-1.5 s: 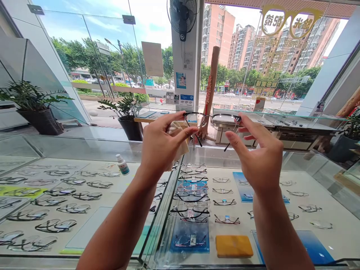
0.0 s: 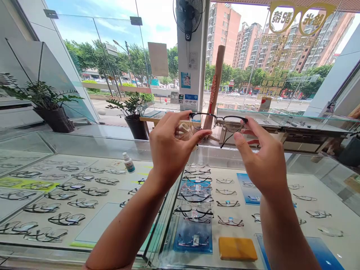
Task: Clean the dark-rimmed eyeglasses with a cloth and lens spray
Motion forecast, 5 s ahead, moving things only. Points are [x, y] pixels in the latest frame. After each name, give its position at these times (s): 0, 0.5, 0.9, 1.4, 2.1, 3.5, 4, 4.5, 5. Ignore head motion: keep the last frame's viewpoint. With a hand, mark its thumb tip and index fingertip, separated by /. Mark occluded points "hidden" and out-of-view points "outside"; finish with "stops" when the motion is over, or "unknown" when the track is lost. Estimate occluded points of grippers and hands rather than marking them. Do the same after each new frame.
dark-rimmed eyeglasses: [218, 121] [219, 117] [219, 115] [215, 116] [218, 121] [222, 122] [225, 128] [223, 134] [227, 126]
beige cleaning cloth: [185, 132] [184, 132] [189, 136] [185, 136] [196, 142] [197, 140] [200, 141] [201, 143] [206, 156]
left hand: [212, 129]/[196, 114] [209, 126]/[190, 107] [204, 125]/[187, 102] [203, 128]/[181, 102] [209, 130]/[190, 105] [216, 135]/[195, 107] [221, 141]/[211, 114] [224, 151]/[216, 118] [222, 137]/[218, 141]
right hand: [236, 134]/[243, 116] [238, 134]/[247, 112] [246, 130]/[249, 109] [247, 130]/[248, 110] [254, 127]/[253, 123] [260, 124]/[253, 121] [233, 133]/[229, 132] [229, 138]/[227, 140] [234, 131]/[233, 133]

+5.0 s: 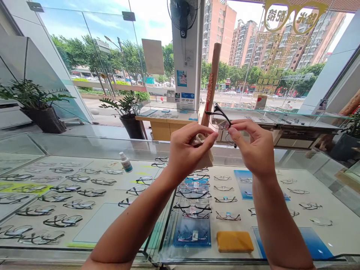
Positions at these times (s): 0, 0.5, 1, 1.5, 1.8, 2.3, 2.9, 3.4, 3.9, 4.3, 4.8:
dark-rimmed eyeglasses: [223, 124] [209, 127] [196, 158] [170, 165] [170, 163] [170, 163] [174, 162] [173, 160] [200, 151] [203, 163] [204, 163]
beige cleaning cloth: [203, 153] [195, 154] [159, 173] [146, 174] [146, 175] [148, 173] hidden hidden [185, 174] [192, 185] [192, 186]
left hand: [218, 134]/[214, 138] [213, 129]/[208, 131] [191, 156]/[190, 159] [160, 171]/[161, 170] [159, 173]/[160, 171] [159, 173]/[160, 171] [165, 165]/[167, 163] [168, 160]/[167, 161] [201, 151]/[195, 152] [203, 166]/[198, 167] [203, 166]/[202, 169]
right hand: [230, 129]/[228, 131] [215, 137]/[208, 136] [238, 136]/[229, 139] [230, 140]/[233, 158] [220, 152]/[246, 169] [217, 153]/[243, 169] [218, 152]/[244, 170] [214, 158]/[239, 171] [206, 159]/[211, 164] [202, 167]/[204, 170] [205, 166]/[205, 168]

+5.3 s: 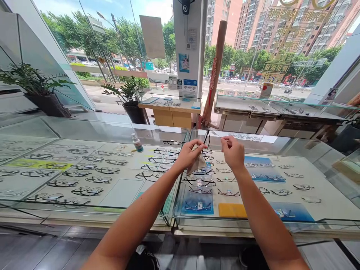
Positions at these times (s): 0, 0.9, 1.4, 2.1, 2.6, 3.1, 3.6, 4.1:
dark-rimmed eyeglasses: [206, 143] [199, 140] [204, 143] [225, 138] [226, 138] [224, 139] [221, 139] [213, 145]
beige cleaning cloth: [196, 163] [197, 160] [199, 164] [202, 170] stops
small lens spray bottle: [137, 143] [137, 143] [137, 143] [137, 143] [136, 141] [135, 140] [179, 131] [192, 145]
left hand: [206, 145]/[205, 148] [201, 141]/[199, 145] [206, 145]/[203, 148] [206, 159]/[207, 151] [161, 137]/[150, 132] [156, 140]/[145, 139] [186, 132]/[176, 116] [190, 134]/[197, 145]
right hand: [222, 139]/[220, 142] [219, 149]/[215, 143] [203, 151]/[201, 143] [218, 140]/[216, 136] [221, 140]/[218, 139] [221, 140]/[217, 140] [219, 140]/[214, 142] [211, 145]/[209, 150]

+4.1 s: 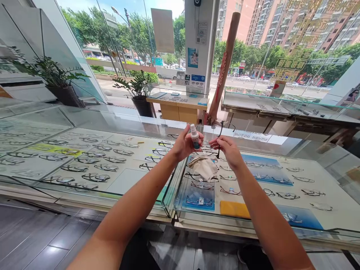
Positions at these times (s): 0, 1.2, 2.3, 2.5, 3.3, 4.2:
dark-rimmed eyeglasses: [218, 140] [219, 138] [224, 134] stops
small lens spray bottle: [195, 137] [200, 145] hidden hidden [147, 135] [147, 135]
left hand: [194, 126]/[201, 139] [209, 143]/[201, 151] unknown
right hand: [216, 139]/[213, 144] [217, 137]/[213, 141] [224, 134]/[221, 137] stops

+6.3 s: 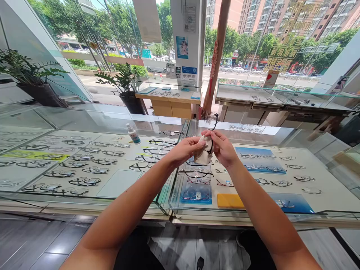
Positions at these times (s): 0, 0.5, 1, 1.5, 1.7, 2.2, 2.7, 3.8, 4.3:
left hand: [208, 143]/[208, 148] [208, 147]/[209, 140] [210, 144]/[205, 133] [208, 147]/[208, 152] [209, 147]/[210, 149] [211, 147]/[212, 140] [212, 148]/[210, 149] [208, 138]/[205, 150] [212, 148]/[211, 144]

